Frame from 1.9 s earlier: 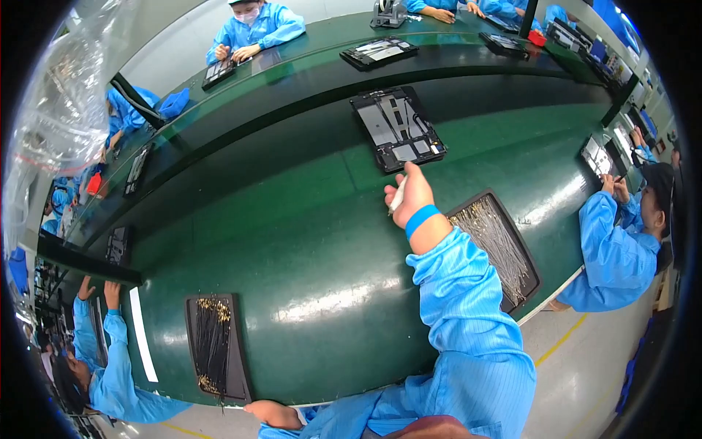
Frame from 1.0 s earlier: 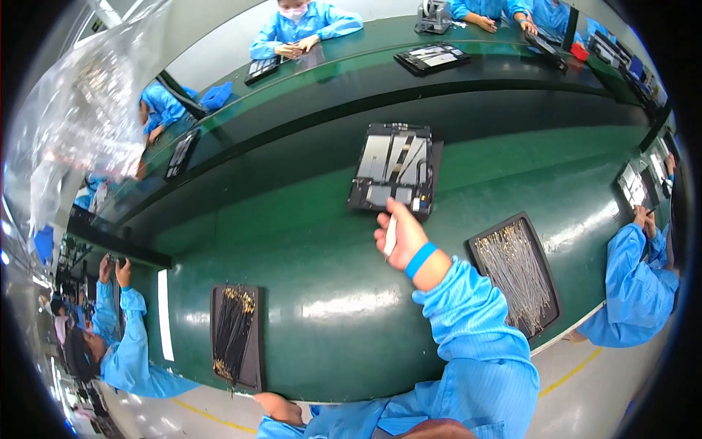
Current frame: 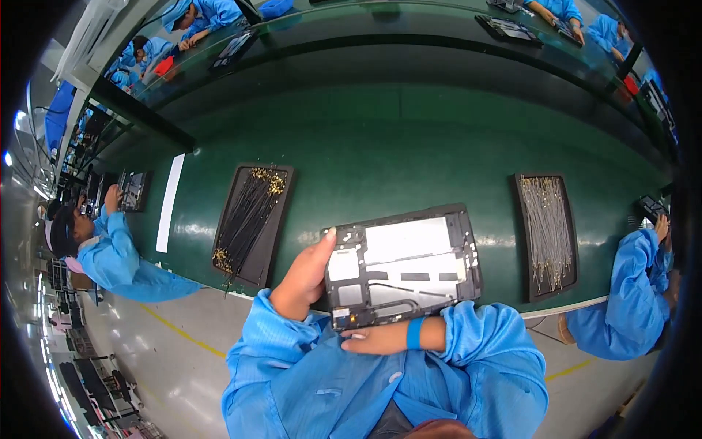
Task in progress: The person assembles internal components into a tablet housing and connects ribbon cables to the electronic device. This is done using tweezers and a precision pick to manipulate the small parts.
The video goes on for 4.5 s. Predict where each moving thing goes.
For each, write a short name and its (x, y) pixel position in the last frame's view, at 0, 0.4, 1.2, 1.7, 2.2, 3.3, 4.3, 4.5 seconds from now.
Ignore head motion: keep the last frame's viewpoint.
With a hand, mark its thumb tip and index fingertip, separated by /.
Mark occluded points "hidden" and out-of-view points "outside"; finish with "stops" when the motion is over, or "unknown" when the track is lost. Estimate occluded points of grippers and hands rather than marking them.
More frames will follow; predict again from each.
open tablet housing on black tray: (400, 267) (414, 216) stops
white precision pick: (356, 336) (389, 338) (437, 294) (405, 288) (417, 306) (406, 248) (395, 245) (394, 245)
thin black antenna cable: hidden hidden (271, 214) (350, 261) (386, 282) (324, 264) stops
left hand: (331, 232)/(356, 239) (312, 194)/(326, 204) (268, 227)/(264, 230) (327, 269)/(324, 262) (369, 289)/(371, 277) (384, 262)/(385, 255) stops
right hand: (344, 349)/(339, 334) (350, 328)/(347, 326) (418, 269)/(409, 276) (377, 255)/(371, 256) (398, 277)/(391, 283) (420, 233)/(417, 218) (383, 242)/(387, 236) (380, 243)/(385, 236)

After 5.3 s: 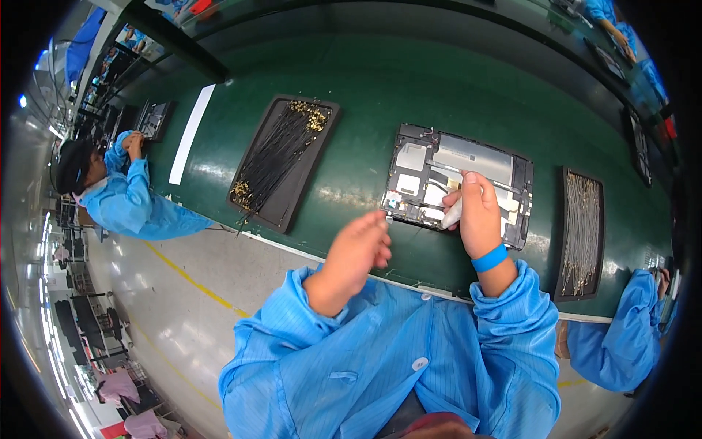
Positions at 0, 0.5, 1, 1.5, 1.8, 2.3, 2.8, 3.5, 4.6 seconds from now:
white precision pick: (452, 214) (452, 217) (452, 221) (451, 228) hidden hidden hidden hidden (506, 240)
thin black antenna cable: (386, 221) (417, 236) (419, 231) (418, 228) (435, 208) (463, 171) stops
thin grey antenna cable: hidden hidden hidden hidden hidden hidden (576, 268) (467, 297) (410, 226)
left hand: (383, 228)/(385, 219) (409, 251)/(410, 243) (413, 244)/(415, 236) (411, 245)/(413, 236) (407, 237)/(411, 231) (380, 219)/(403, 228) unknown
right hand: (469, 176)/(460, 175) (463, 174)/(454, 175) (448, 178)/(442, 176) (435, 185)/(431, 181) (410, 199)/(414, 185) (583, 242)/(584, 241) (578, 271)/(580, 273) (487, 287)/(477, 292) (524, 234)/(528, 218)

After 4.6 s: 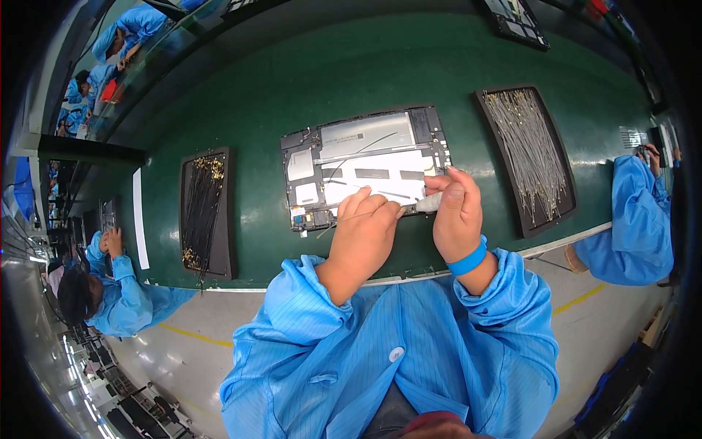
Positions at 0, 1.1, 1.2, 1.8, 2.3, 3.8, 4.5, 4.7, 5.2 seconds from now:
open tablet housing on black tray: (365, 167) (365, 167) (365, 167) (368, 171) (317, 93) (226, 56) stops
white precision pick: (429, 203) (457, 201) (468, 203) (480, 226) (423, 133) (394, 192) (394, 189) stops
thin grey antenna cable: (332, 227) (376, 188) (376, 188) (376, 188) hidden hidden hidden hidden hidden
left hand: (396, 217)/(397, 208) (340, 190)/(340, 185) (317, 182)/(316, 176) (306, 224)/(290, 203) (313, 210)/(284, 194) (306, 206)/(288, 197) stops
right hand: (447, 189)/(448, 168) (466, 165)/(458, 154) (479, 164)/(470, 154) (464, 178)/(456, 203) (399, 75)/(396, 99) (387, 153)/(378, 152) (384, 150)/(375, 148) stops

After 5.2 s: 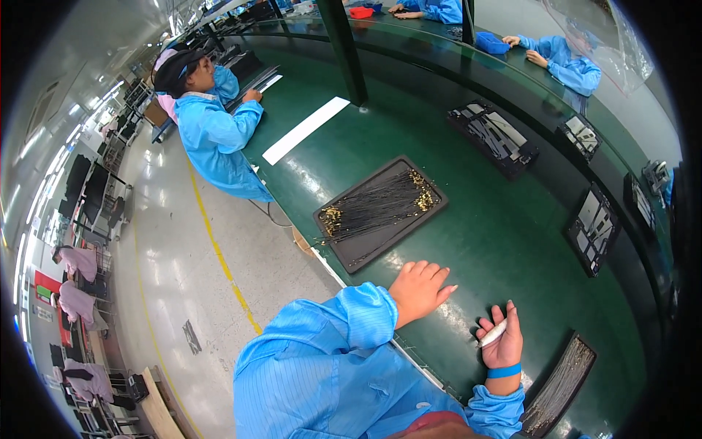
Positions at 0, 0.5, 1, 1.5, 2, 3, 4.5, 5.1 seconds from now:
open tablet housing on black tray: (592, 229) (592, 229) (592, 229) (573, 195) (573, 188) (498, 297) (481, 309) (481, 309)
white precision pick: (494, 333) (493, 333) (507, 314) (559, 253) (559, 246) (433, 364) (450, 361) (450, 381)
left hand: (451, 288)/(447, 270) (451, 289)/(447, 270) (451, 289)/(447, 271) (448, 289)/(445, 272) (448, 289)/(445, 272) (461, 294)/(466, 282) (468, 335)/(482, 327) (438, 366)/(455, 361)
right hand: (515, 311)/(508, 301) (516, 311)/(508, 301) (529, 286)/(522, 284) (578, 239)/(565, 240) (578, 227)/(568, 233) (465, 335)/(446, 331) (457, 337)/(437, 347) (450, 358)/(442, 363)

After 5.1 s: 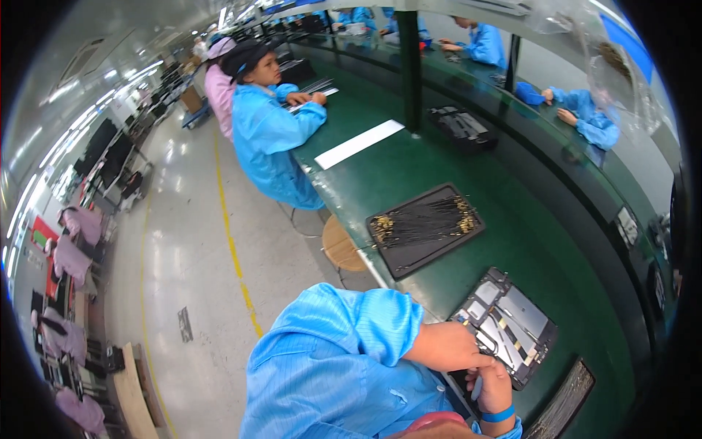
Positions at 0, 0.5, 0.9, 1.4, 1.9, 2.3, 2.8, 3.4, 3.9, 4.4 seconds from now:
white precision pick: (477, 386) (481, 379) (492, 363) (489, 353) (494, 359) (497, 353) (492, 343) (491, 342) (483, 344) (492, 338)
thin black antenna cable: hidden hidden (442, 302) (434, 300) (425, 298) (433, 304) stops
left hand: (474, 366)/(488, 363) (475, 354)/(474, 352) (481, 339)/(480, 336) (475, 331)/(477, 327) (458, 345)/(464, 342) (461, 344)/(470, 339) (459, 341)/(470, 336) (459, 341)/(470, 336) (458, 342)/(467, 335) (445, 322)/(445, 331)
right hand: (479, 364)/(471, 369) (494, 354)/(486, 359) (504, 335)/(496, 342) (502, 323)/(493, 332) (521, 339)/(512, 335) (521, 351)/(520, 341) (507, 342)/(511, 334) (505, 341)/(509, 334) (479, 335)/(483, 333) (515, 329)/(513, 322)

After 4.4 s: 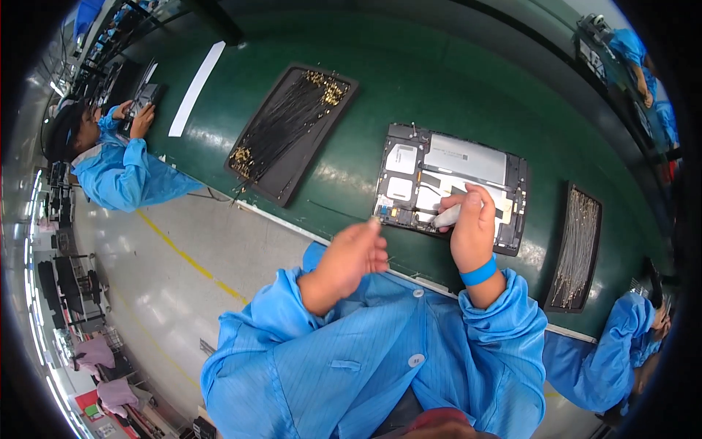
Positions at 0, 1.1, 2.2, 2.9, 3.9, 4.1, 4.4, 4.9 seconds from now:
white precision pick: (446, 217) (455, 218) hidden hidden (500, 243) (502, 236) (499, 235) (497, 234)
thin black antenna cable: (349, 215) (420, 253) (453, 169) stops
thin grey antenna cable: hidden hidden hidden (608, 311) (454, 199) (462, 173) stops
left hand: (376, 225)/(385, 233) (411, 264)/(415, 267) (408, 217)/(424, 238) (434, 232)/(427, 240) (462, 235)/(466, 227) stops
right hand: (470, 194)/(463, 184) (473, 181)/(460, 173) (573, 269)/(578, 267) (610, 306)/(611, 303) (527, 230)/(523, 214) (522, 233)/(525, 215) (517, 232)/(520, 216) (517, 231)/(519, 216)

